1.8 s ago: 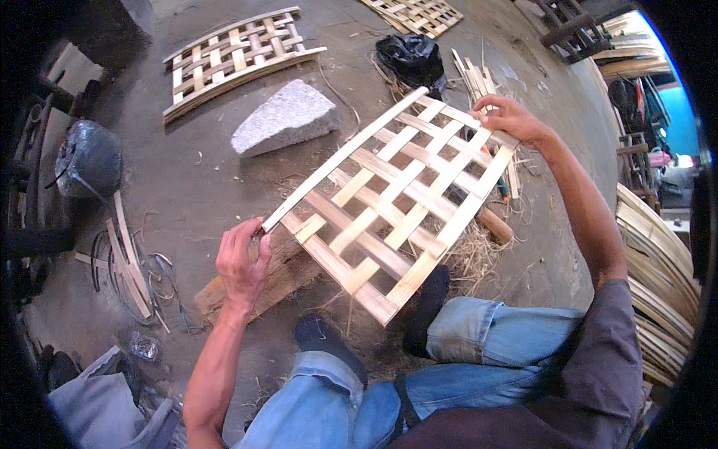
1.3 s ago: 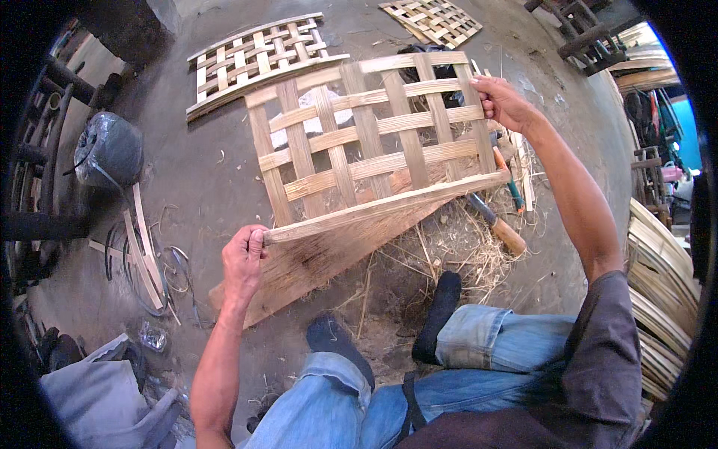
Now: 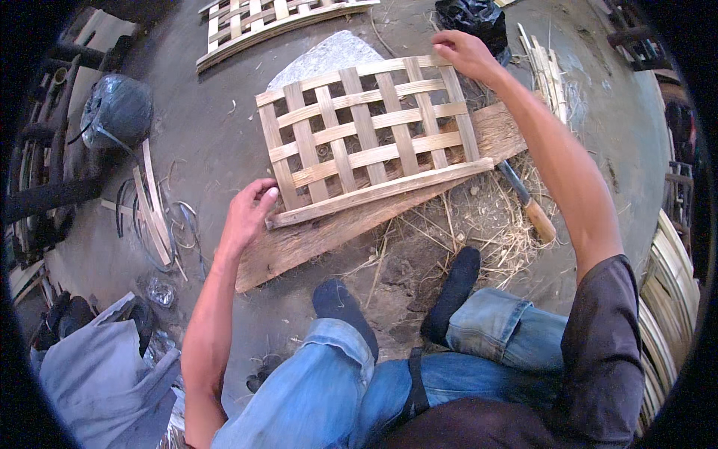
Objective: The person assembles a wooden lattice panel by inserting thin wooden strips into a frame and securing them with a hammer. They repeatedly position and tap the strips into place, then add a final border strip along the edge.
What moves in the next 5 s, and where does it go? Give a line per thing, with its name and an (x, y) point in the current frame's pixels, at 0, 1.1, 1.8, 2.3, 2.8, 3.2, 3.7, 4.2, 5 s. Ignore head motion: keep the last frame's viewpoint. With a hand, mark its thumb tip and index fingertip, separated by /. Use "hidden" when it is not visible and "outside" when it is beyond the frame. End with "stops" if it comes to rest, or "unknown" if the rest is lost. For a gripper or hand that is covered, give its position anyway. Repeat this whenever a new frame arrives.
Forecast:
woven bamboo lattice panel: (368, 137) (323, 107) (355, 188) (360, 169) (353, 163) (350, 159) (342, 161) stops
grey stone block: (328, 62) (328, 62) (328, 62) (328, 62) (333, 66) (343, 62) (336, 69) stops
left hand: (273, 192)/(272, 189) (241, 122)/(256, 127) (300, 142)/(315, 131) (295, 121)/(308, 112) (319, 62)/(319, 37) (314, 80)/(321, 57) (210, 110)/(213, 100) (173, 219)/(175, 220) (160, 242)/(164, 241)
right hand: (435, 49)/(435, 43) (385, 162)/(375, 148) (332, 290)/(331, 287) (455, 197)/(449, 199) (452, 180)/(441, 180) (449, 173)/(441, 176) (467, 180)/(471, 183) (608, 169)/(610, 168) (605, 177)/(607, 176)

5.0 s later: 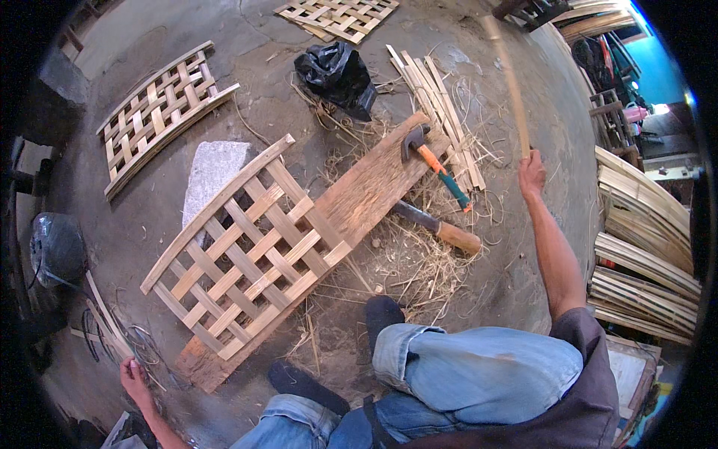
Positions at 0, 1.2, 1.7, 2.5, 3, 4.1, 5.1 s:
woven bamboo lattice panel: (245, 249) (245, 249) (245, 249) (253, 256) (251, 258) (239, 265) (239, 265)
flat pale bamboo strip: (513, 88) (307, 335) (296, 321) (300, 313) (303, 310) (285, 321) (309, 317)
left hand: (131, 361)/(133, 359) (212, 373)/(221, 362) (241, 377)/(232, 365) (173, 299)/(180, 295) (172, 290)/(181, 292) (169, 319)/(186, 310) (175, 318)/(176, 310)
right hand: (521, 160)/(522, 158) (372, 259)/(372, 251) (376, 250)/(373, 240) (376, 245)/(374, 235) (379, 241)/(376, 232) (350, 287)/(340, 283) (378, 248)/(383, 246)

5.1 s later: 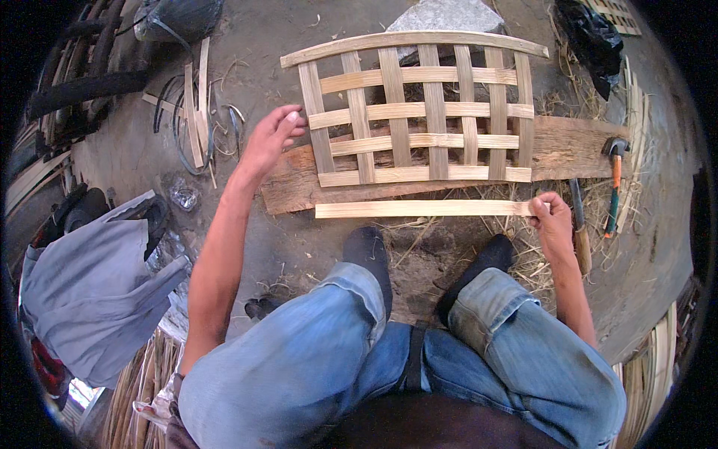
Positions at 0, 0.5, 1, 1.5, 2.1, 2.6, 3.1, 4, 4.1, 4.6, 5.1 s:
flat pale bamboo strip: (426, 208) (426, 201) (427, 183) (419, 180) (426, 176) (421, 175) (424, 172) (426, 174) (426, 170) (420, 171) (426, 171)
left hand: (296, 116)/(299, 111) (305, 114)/(311, 114) (305, 114)/(310, 114) (307, 116)/(312, 114) (316, 164)/(307, 138) (314, 198)/(309, 178) (306, 191)/(303, 174) (307, 189)/(304, 173) (309, 186)/(306, 171) (309, 188)/(306, 173) (306, 191)/(302, 172)
right hand: (534, 200)/(537, 202) (531, 200)/(530, 192) (542, 179)/(541, 171) (522, 196)/(530, 162) (533, 190)/(539, 161) (534, 184)/(537, 160) (535, 182)/(537, 161) (531, 161)/(534, 161) (532, 161)/(535, 161) (532, 160)/(535, 162) (539, 173)/(537, 159)

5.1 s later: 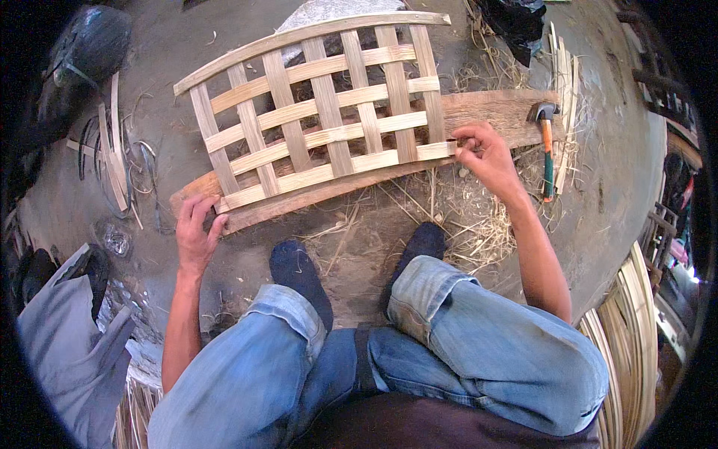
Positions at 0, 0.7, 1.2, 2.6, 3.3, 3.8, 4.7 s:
left hand: (222, 217)/(214, 198) (221, 216)/(214, 199) (239, 212)/(230, 189) (219, 156)/(213, 140) (219, 157)/(213, 141) (209, 160)/(205, 144) (208, 160)/(202, 143)

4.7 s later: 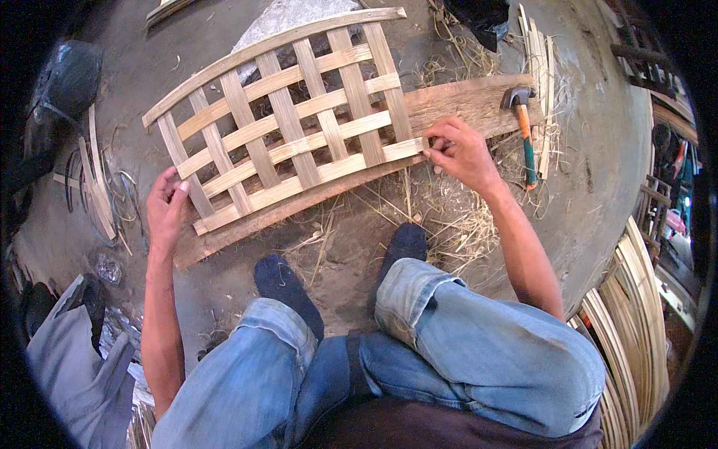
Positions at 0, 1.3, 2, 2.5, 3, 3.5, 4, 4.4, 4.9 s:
thick bamboo border strip: hidden hidden hidden hidden hidden (551, 101) (581, 107) (644, 102) (570, 50)
left hand: (185, 184)/(178, 167) (186, 187)/(180, 168) (189, 186)/(181, 167) (184, 184)/(180, 166) (168, 189)/(167, 172) (172, 187)/(172, 171) (179, 182)/(180, 167) (174, 185)/(175, 170) (153, 187)/(146, 169)
right hand: (430, 153)/(426, 137) (428, 153)/(423, 135) (432, 153)/(426, 132) (444, 150)/(440, 119) (543, 138)/(543, 139) (542, 153)/(548, 159) (585, 153)/(591, 157) (601, 134)/(600, 138) (563, 137)/(548, 133)

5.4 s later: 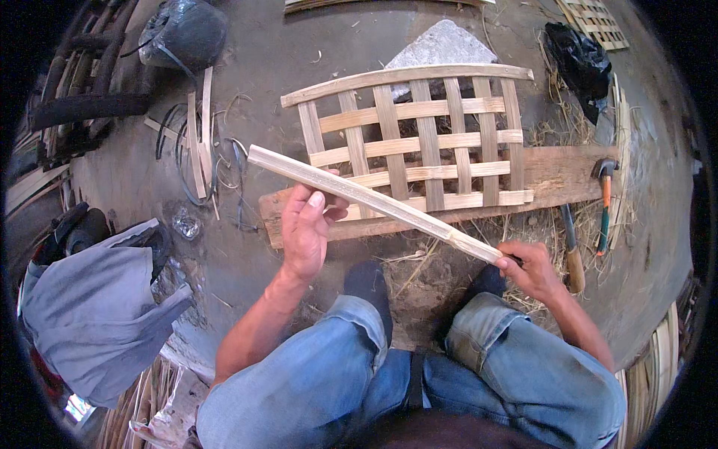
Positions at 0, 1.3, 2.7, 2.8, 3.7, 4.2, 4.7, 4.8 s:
thick bamboo border strip: (379, 203) (425, 214) (417, 208) stops
left hand: (316, 194)/(328, 174) (293, 226)/(288, 215) (301, 226)/(294, 212) stops
right hand: (496, 264)/(494, 256) (538, 208)/(539, 201) (540, 200)/(542, 191) stops

